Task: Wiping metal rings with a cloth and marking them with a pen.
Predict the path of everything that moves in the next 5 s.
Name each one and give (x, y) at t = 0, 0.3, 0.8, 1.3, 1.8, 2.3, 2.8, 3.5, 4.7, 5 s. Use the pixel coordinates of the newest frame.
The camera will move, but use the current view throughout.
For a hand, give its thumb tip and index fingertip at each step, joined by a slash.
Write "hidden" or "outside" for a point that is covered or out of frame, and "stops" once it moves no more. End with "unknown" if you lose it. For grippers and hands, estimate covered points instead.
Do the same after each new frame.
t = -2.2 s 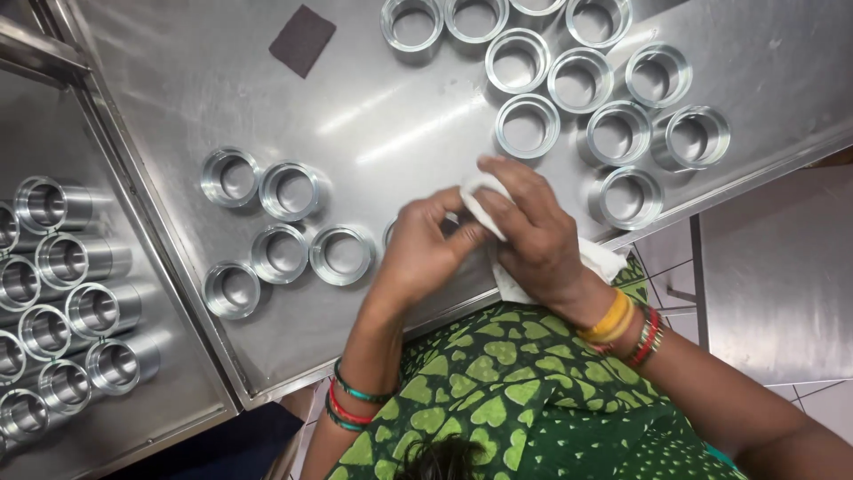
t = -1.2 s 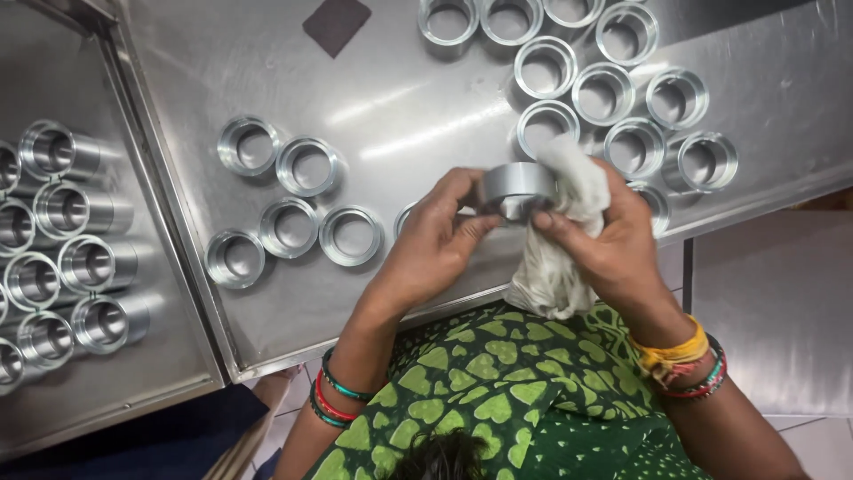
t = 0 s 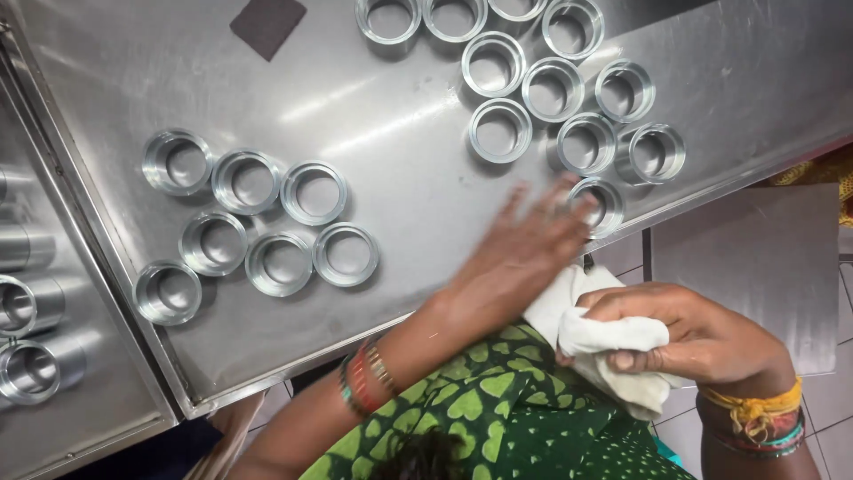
white cloth: (602, 336) (586, 285) (528, 278) (511, 276) (515, 265) (498, 291) (565, 272) (544, 272) (546, 269) (551, 246)
metal ring: (592, 208) (508, 212) (512, 226) (491, 221) (471, 212) hidden hidden hidden (462, 244) (462, 244)
metal ring: (500, 131) (500, 131) (500, 131) (500, 131) (500, 131) (523, 128) (580, 225) (537, 212) (427, 179) (427, 179)
metal ring: (494, 65) (494, 65) (494, 65) (494, 65) (494, 65) (494, 65) (494, 65) (494, 65) (505, 73) (506, 194)
left hand: (545, 256)/(585, 227) (489, 257)/(501, 240) (490, 275)/(487, 246) (496, 270)/(487, 245) (467, 216)/(480, 167) (481, 184)/(520, 146) (549, 265)/(546, 238) (530, 264)/(518, 241) (489, 124)/(509, 99) (527, 209)/(534, 184)
right hand: (617, 362)/(576, 325) (583, 256)/(578, 211) (489, 232)/(475, 202) (486, 228)/(470, 205) (488, 250)/(494, 202) (489, 292)/(464, 266) (526, 230)/(551, 176) (526, 220)/(509, 189) (516, 244)/(486, 209) (540, 208)/(529, 161)

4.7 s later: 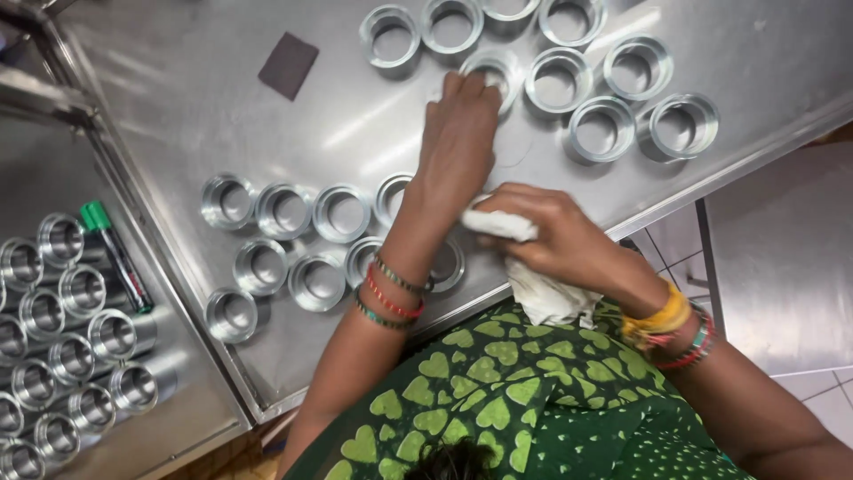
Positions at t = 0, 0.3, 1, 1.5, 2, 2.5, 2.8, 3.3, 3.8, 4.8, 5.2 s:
white cloth: (540, 273) (539, 251) (547, 274) (540, 269) (539, 268) (541, 250) (538, 262) (575, 250) (541, 260) (534, 244) (542, 255)
metal ring: (489, 81) (494, 202) (527, 217) (522, 217) (517, 211) (502, 182) (510, 203) (478, 239) stops
metal ring: (558, 80) (558, 80) (558, 80) (558, 80) (558, 80) (558, 80) (558, 80) (510, 141) (518, 207) (492, 164) (504, 160)
left hand: (476, 133)/(493, 106) (514, 215)/(520, 189) (537, 257)/(534, 241) (530, 266)/(523, 240) (521, 263)/(509, 236) (488, 204)/(487, 135) (483, 199)/(518, 147) (524, 180)/(520, 151) (524, 242)/(525, 222) (489, 191)/(482, 122) (491, 161)/(525, 112)
right hand: (509, 251)/(473, 219) (527, 214)/(505, 170) (517, 224)/(500, 211) (511, 216)/(493, 201) (507, 219)/(492, 209) (519, 222)/(531, 163) (524, 242)/(528, 194) (561, 216)/(551, 179) (506, 204)/(494, 165) (511, 207)/(522, 151) (529, 204)/(507, 171)

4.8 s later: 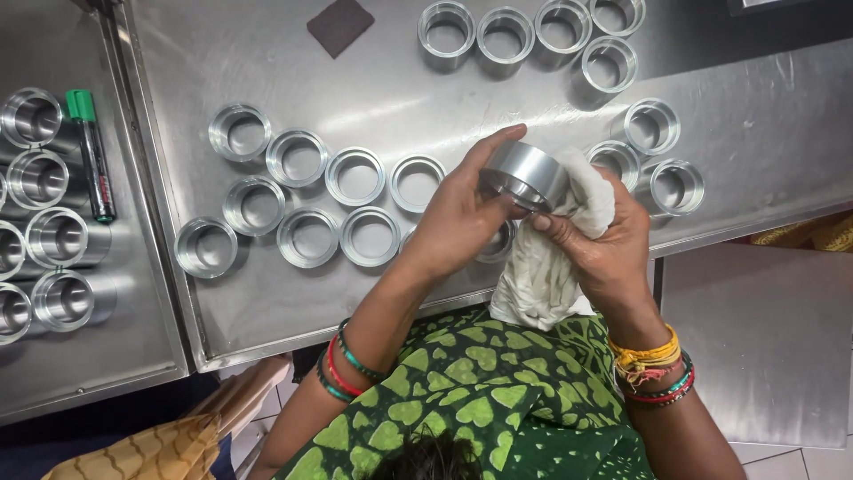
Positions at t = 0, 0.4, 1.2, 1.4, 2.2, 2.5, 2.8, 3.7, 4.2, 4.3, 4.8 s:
white cloth: (546, 260) (542, 274) (579, 267) (563, 281) (569, 261) (575, 271) (550, 287) (561, 256) (561, 259) (561, 254) (532, 260)
metal ring: (524, 175) (526, 176) (468, 178) stops
metal ring: (613, 165) (613, 165) (563, 225) (570, 225) (558, 176) (581, 186) (557, 213) (536, 219) (525, 223) stops
metal ring: (650, 127) (650, 127) (650, 127) (650, 127) (650, 127) (650, 127) (650, 127) (562, 203) (551, 184) (542, 172) (527, 168)
left hand: (516, 199)/(526, 131) (520, 173)/(566, 134) (571, 254)/(570, 234) (568, 259)/(571, 239) (519, 205)/(544, 130) (558, 187)/(592, 150) (578, 150)/(624, 122) (576, 225)/(576, 214) (528, 223)/(524, 184) (510, 196)/(522, 149) (472, 198)/(479, 128)
right hand: (535, 219)/(556, 169) (540, 224)/(530, 186) (552, 223)/(587, 190) (563, 222)/(554, 192) (569, 216)/(587, 162) (569, 226)/(597, 179) (552, 249)/(564, 224) (572, 205)/(557, 156) (569, 202)/(564, 159) (552, 203)/(573, 156) (519, 205)/(537, 162)

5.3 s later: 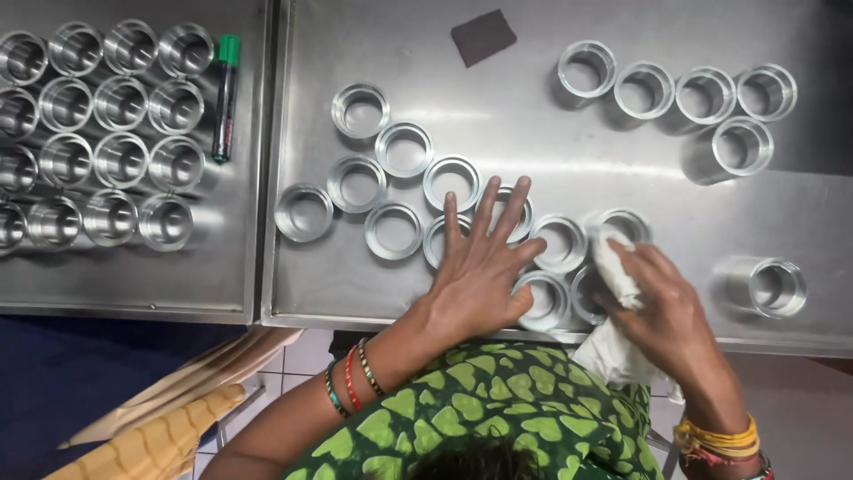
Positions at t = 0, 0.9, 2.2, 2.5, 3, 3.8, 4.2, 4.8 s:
white cloth: (616, 327) (524, 305) (740, 342) (664, 339) (639, 340) (648, 341) (673, 329) (637, 318)
metal ring: (360, 111) (319, 62) (685, 30) stops
metal ring: (404, 149) (386, 129) (651, 99) stops
metal ring: (357, 184) (335, 116) (669, 90) stops
metal ring: (304, 212) (308, 168) (639, 163) stops
metal ring: (393, 231) (300, 225) (636, 224) stops
metal ring: (448, 243) hidden (634, 188) stops
metal ring: (452, 184) (444, 123) (667, 67) stops
metal ring: (476, 267) (370, 248) (606, 248) stops
metal ring: (504, 213) (424, 177) (649, 146) stops
metal ring: (540, 300) (388, 297) stops
metal ring: (557, 244) (416, 238) (646, 220) stops
metal ring: (596, 293) (459, 285) (746, 278) stops
metal ring: (620, 235) (479, 192) (708, 174) stops
metal ring: (773, 287) (773, 287) (642, 252) (673, 275) (693, 277) (728, 259) (709, 238) (709, 238)
metal ring: (586, 69) (586, 69) (586, 69) (586, 69) (586, 69) (586, 69) (572, 149) (577, 259)
left hand: (523, 295)/(532, 253) (407, 228)/(392, 196) (649, 280)/(637, 268) (653, 318)/(656, 298) (671, 327)/(665, 306) (593, 188)/(660, 143) (624, 177)/(625, 158) (654, 298)/(647, 284)
right hand: (594, 299)/(609, 239) (445, 275)/(452, 190) (732, 299)/(759, 241) (655, 278)/(654, 228) (633, 282)/(618, 252) (634, 298)/(645, 256) (644, 290)/(654, 249) (635, 277)/(638, 219)

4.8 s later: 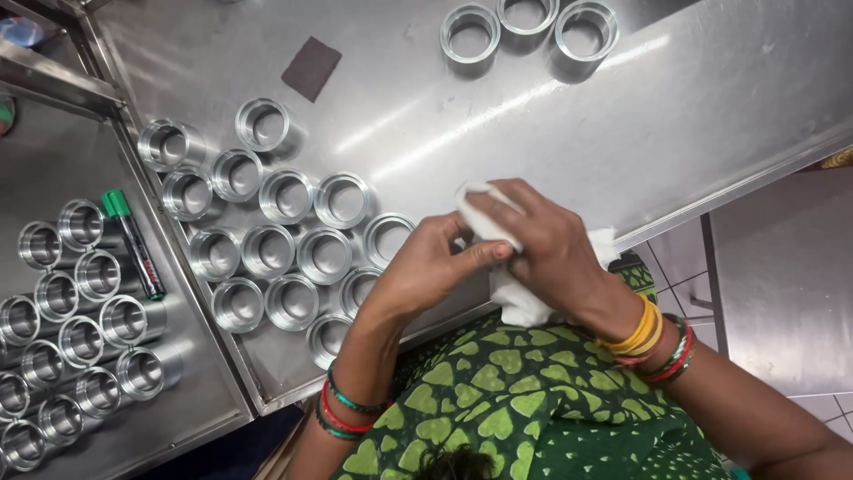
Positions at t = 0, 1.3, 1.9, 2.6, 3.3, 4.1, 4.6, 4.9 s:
white cloth: (517, 273) (538, 288) (543, 274) (541, 268) (529, 287) (552, 275) (539, 285) (559, 257)
metal ring: (480, 227) (436, 275) hidden hidden (431, 281) stops
metal ring: (469, 33) (487, 43) (525, 206) (508, 200) (475, 196) (429, 190) stops
metal ring: (528, 9) (528, 9) (528, 9) (528, 9) (528, 9) (533, 208) (536, 221) (515, 192)
left hand: (506, 255)/(508, 240) (464, 101)/(489, 54) (516, 245)/(518, 220) (497, 236)/(497, 215) (464, 141)/(500, 86) (537, 248)/(538, 222) (542, 265)/(537, 239) (493, 217)/(504, 177)
right hand: (501, 236)/(475, 183) (478, 302)/(449, 289) (527, 211)/(511, 156) (526, 216)/(515, 169) (472, 239)/(457, 208) (542, 209)/(530, 161) (533, 235)/(513, 210) (536, 225)/(542, 170)

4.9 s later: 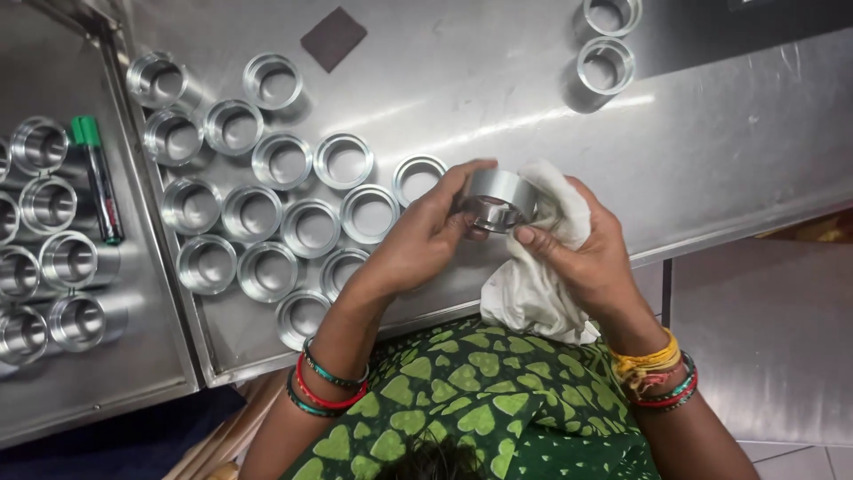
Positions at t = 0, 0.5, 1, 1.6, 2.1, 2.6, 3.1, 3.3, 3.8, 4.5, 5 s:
white cloth: (540, 267) (494, 302) (490, 296) (545, 279) (535, 286) (544, 276) (533, 294) (517, 303) (571, 283) (549, 296) (482, 299)
metal ring: (343, 160) (309, 184) (333, 176) stops
metal ring: (420, 183) (396, 196) (389, 152) stops
metal ring: (500, 200) (447, 235) (433, 219) (417, 201) stops
metal ring: (605, 65) (605, 65) (605, 65) (516, 209) (510, 231) (501, 211) (513, 236) (460, 249) (428, 262) (428, 262) hidden
metal ring: (610, 12) (610, 12) (610, 12) (610, 12) (610, 12) (610, 12) (610, 12) (634, 7) (570, 209) (564, 239) (422, 240)
left hand: (479, 222)/(492, 184) (394, 180)/(400, 167) (433, 117)/(449, 81) (523, 224)/(524, 209) (529, 264)/(527, 255) (473, 238)/(493, 183) (494, 186)/(538, 150) (578, 72)/(616, 41) (568, 226)/(558, 215) (551, 280)/(552, 252) (439, 228)/(445, 179)
right hand: (521, 233)/(530, 180) (450, 272)/(450, 250) (432, 269)/(401, 225) (550, 223)/(558, 167) (515, 247)/(512, 197) (525, 242)/(532, 191) (523, 271)/(519, 240) (482, 290)/(482, 274) (570, 203)/(585, 168) (549, 239)/(534, 209) (450, 265)/(459, 213)

